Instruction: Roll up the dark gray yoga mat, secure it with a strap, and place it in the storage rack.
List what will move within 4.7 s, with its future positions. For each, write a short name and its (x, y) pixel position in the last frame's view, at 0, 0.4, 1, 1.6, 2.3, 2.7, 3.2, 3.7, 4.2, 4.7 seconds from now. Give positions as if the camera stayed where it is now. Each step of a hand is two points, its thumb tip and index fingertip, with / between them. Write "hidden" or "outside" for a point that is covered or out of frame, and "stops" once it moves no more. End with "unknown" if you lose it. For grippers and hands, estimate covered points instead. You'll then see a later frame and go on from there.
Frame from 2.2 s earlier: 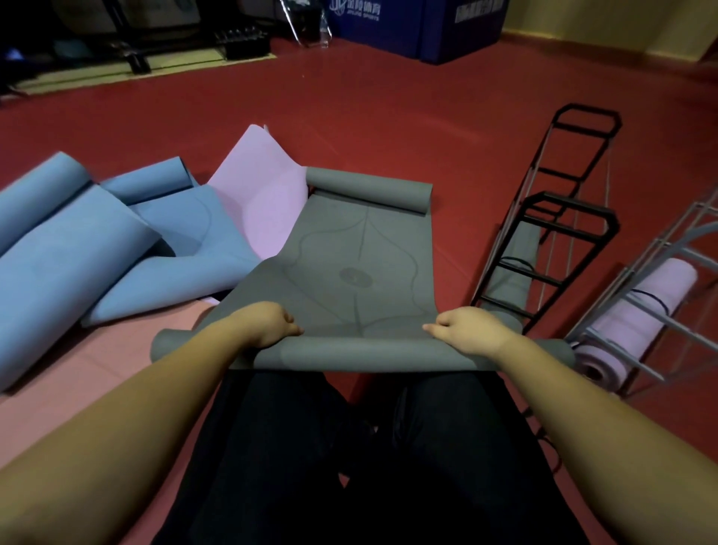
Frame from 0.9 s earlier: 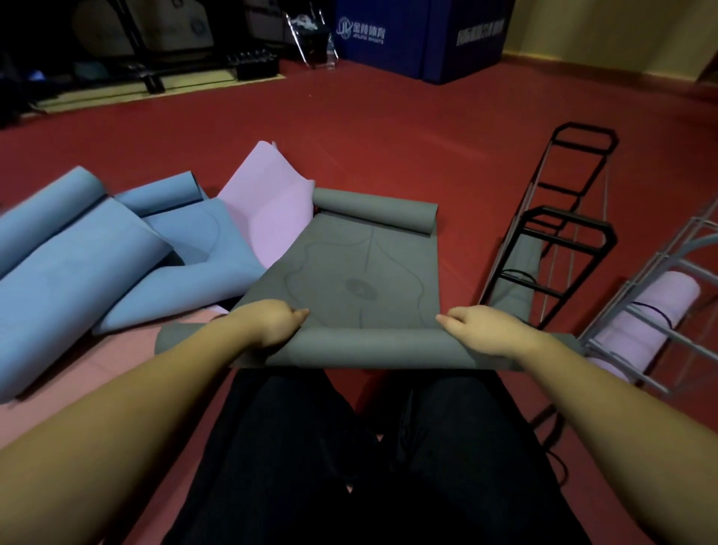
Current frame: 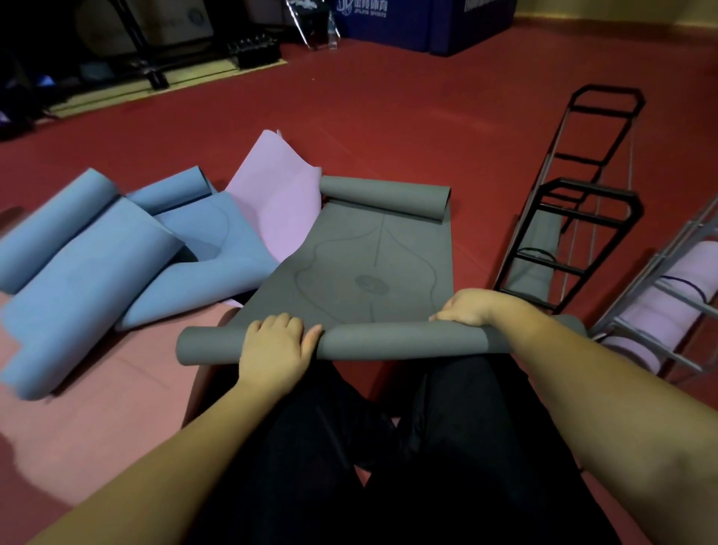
dark gray yoga mat: (372, 288) (374, 284) (372, 294) (372, 290) (371, 289) (372, 287) (373, 310) (377, 306) (375, 299) (377, 292)
left hand: (312, 328)/(291, 349) (315, 299)/(301, 321) (307, 308)/(300, 319) (316, 324)/(293, 345) (320, 298)/(305, 324) (321, 295)/(304, 319) (317, 314)/(306, 322) (318, 296)/(303, 318) (325, 316)/(302, 339) (333, 294)/(310, 317)
right hand: (429, 316)/(444, 323) (436, 306)/(467, 326) (433, 312)/(457, 316) (430, 316)/(447, 325) (434, 314)/(458, 330) (438, 303)/(464, 318) (443, 315)/(469, 331) (438, 317)/(455, 327) (434, 293)/(452, 308) (440, 317)/(464, 329)

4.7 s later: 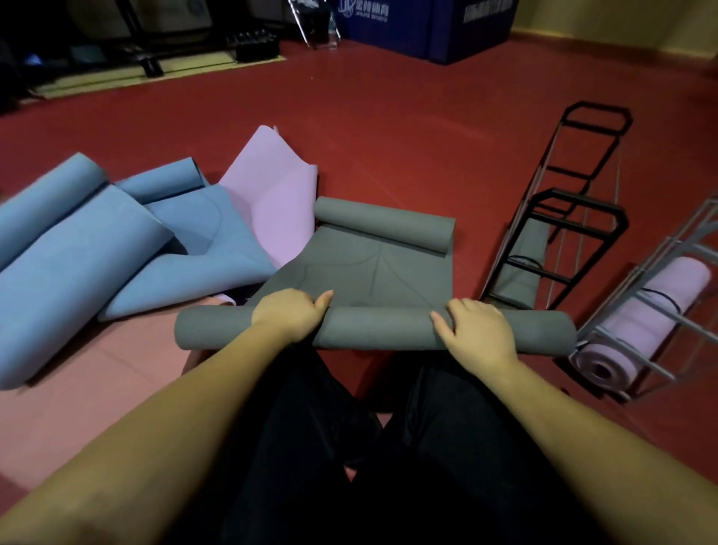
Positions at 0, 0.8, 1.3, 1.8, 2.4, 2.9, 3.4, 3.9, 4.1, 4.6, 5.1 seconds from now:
dark gray yoga mat: (374, 290) (377, 300) (375, 295) (378, 297) (376, 310) (375, 304) (378, 297) (379, 311) (381, 315) (377, 311) (379, 305)
left hand: (330, 289)/(305, 312) (322, 282)/(302, 303) (330, 302)/(303, 324) (336, 284)/(311, 305) (322, 297)/(304, 299) (331, 304)/(303, 320) (338, 287)/(315, 305) (340, 287)/(316, 293) (333, 292)/(305, 302) (337, 311)/(309, 327) (346, 288)/(322, 307)
right hand: (434, 316)/(456, 329) (433, 303)/(452, 311) (436, 285)/(446, 307) (437, 301)/(454, 321) (436, 300)/(458, 321) (423, 297)/(431, 308) (435, 310)/(453, 323) (440, 289)/(456, 309) (437, 303)/(457, 322) (422, 296)/(434, 303) (432, 304)/(453, 316)

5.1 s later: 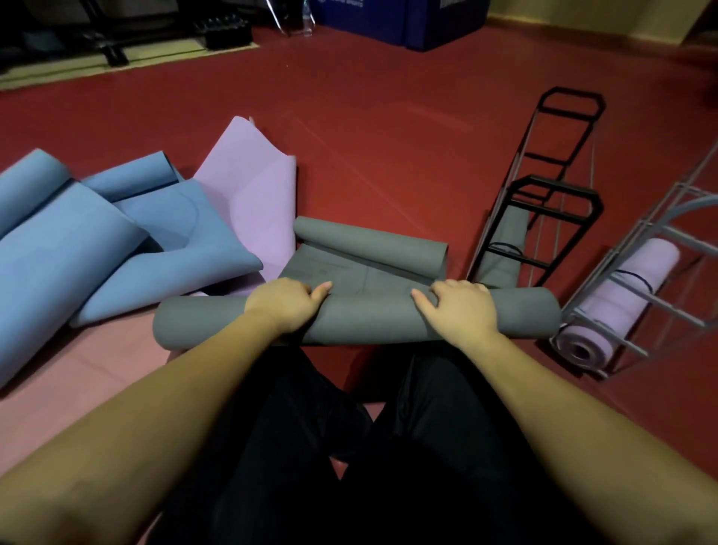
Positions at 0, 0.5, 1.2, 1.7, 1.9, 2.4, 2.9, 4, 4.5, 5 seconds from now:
dark gray yoga mat: (362, 299) (364, 307) (363, 307) (361, 303) (361, 302) (360, 308) (363, 314) (365, 305) (369, 326) (366, 317)
left hand: (328, 283)/(305, 304) (324, 284)/(303, 288) (321, 310)/(294, 323) (327, 281)/(304, 301) (330, 276)/(305, 295) (329, 276)/(308, 281) (317, 291)/(297, 309) (328, 274)/(303, 295) (325, 286)/(306, 296) (321, 305)/(298, 319)
right hand: (415, 295)/(437, 306) (423, 284)/(444, 306) (405, 288)/(416, 299) (412, 300)/(429, 296) (416, 292)/(436, 296) (419, 280)/(445, 303) (411, 287)/(425, 296) (412, 285)/(440, 299) (412, 292)/(435, 305) (397, 284)/(414, 294)

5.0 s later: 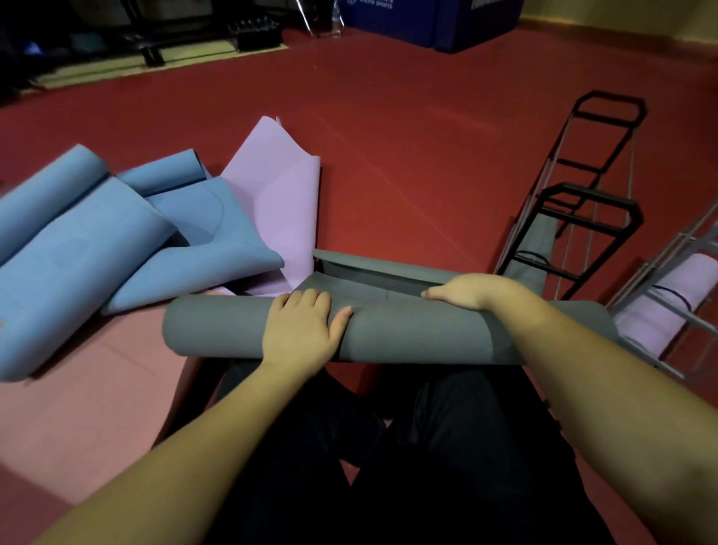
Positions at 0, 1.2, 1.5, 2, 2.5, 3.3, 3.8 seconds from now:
left hand: (343, 309)/(319, 321) (351, 288)/(329, 294) (349, 304)/(325, 317) (354, 284)/(331, 297) (363, 286)/(337, 292) (340, 369)/(350, 305) (343, 390)/(344, 302)
right hand: (420, 290)/(437, 301) (436, 294)/(455, 308) (428, 296)/(433, 311) (436, 266)/(455, 288) (428, 286)/(449, 293) (434, 290)/(446, 305) (430, 296)/(436, 299)

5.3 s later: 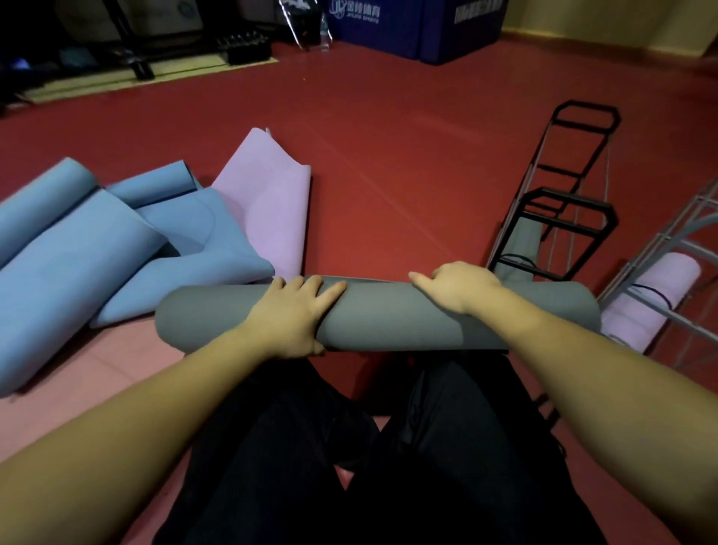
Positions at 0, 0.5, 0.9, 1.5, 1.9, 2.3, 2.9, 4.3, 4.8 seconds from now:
dark gray yoga mat: (377, 317) (375, 342) (370, 331) (372, 323) (378, 317) (377, 336) (370, 327) (379, 335) (374, 326)
left hand: (328, 351)/(340, 280) (317, 372)/(344, 315) (315, 343)/(344, 316) (334, 373)/(321, 300) (332, 356)/(330, 281) (327, 381)/(329, 309) (327, 334)/(334, 309) (319, 389)/(327, 309) (317, 346)/(333, 304)
right hand: (411, 271)/(434, 286) (409, 293)/(422, 304) (412, 299)/(440, 305) (401, 281)/(428, 297) (406, 272)/(433, 288) (403, 296)/(415, 306) (407, 294)/(426, 296) (396, 297)/(407, 301) (405, 285)/(425, 303)

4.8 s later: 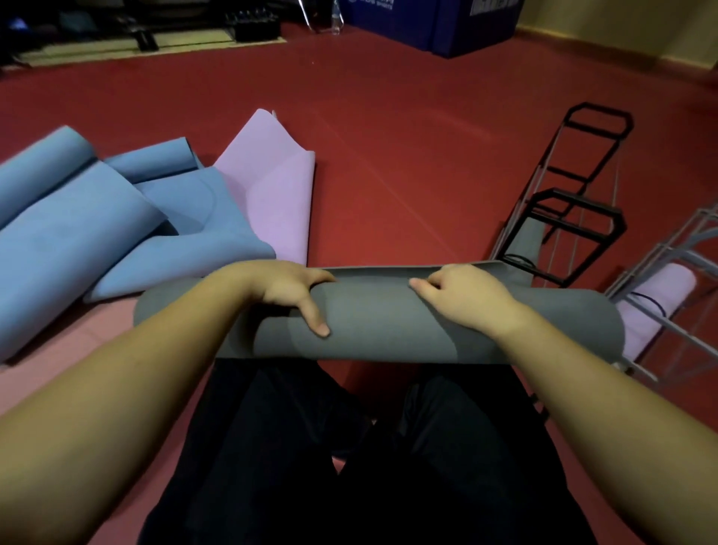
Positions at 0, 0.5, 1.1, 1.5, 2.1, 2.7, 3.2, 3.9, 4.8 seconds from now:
dark gray yoga mat: (379, 317) (375, 310) (384, 306) (394, 320) (385, 315) (384, 307) (395, 312) (392, 321) (385, 310)
left hand: (322, 334)/(338, 292) (333, 312)/(337, 279) (325, 353)/(329, 280) (324, 369)/(331, 280) (321, 342)/(343, 283) (334, 351)/(327, 286) (327, 364)/(335, 288) (340, 356)/(344, 272) (389, 252)/(364, 262)
right hand: (413, 277)/(431, 297) (407, 277)/(421, 281) (401, 261)/(425, 272) (404, 274)/(410, 283) (409, 286)/(421, 288) (399, 266)/(416, 277) (401, 265)/(423, 277) (413, 270)/(411, 262) (402, 264)/(413, 275)

